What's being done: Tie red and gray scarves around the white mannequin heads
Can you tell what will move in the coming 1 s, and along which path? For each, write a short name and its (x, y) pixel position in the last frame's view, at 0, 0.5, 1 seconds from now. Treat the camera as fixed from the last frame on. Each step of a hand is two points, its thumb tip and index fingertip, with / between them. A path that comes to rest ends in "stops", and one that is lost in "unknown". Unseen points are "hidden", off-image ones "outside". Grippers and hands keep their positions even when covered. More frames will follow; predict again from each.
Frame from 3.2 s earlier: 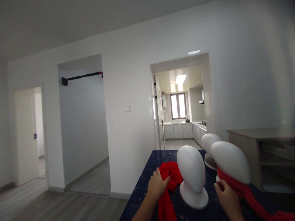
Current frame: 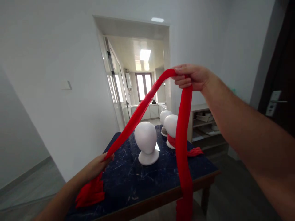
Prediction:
red scarf: (167, 74) (160, 64) (160, 97)
left hand: (114, 156)/(110, 162) (130, 189)/(135, 159) (177, 145)/(175, 144)

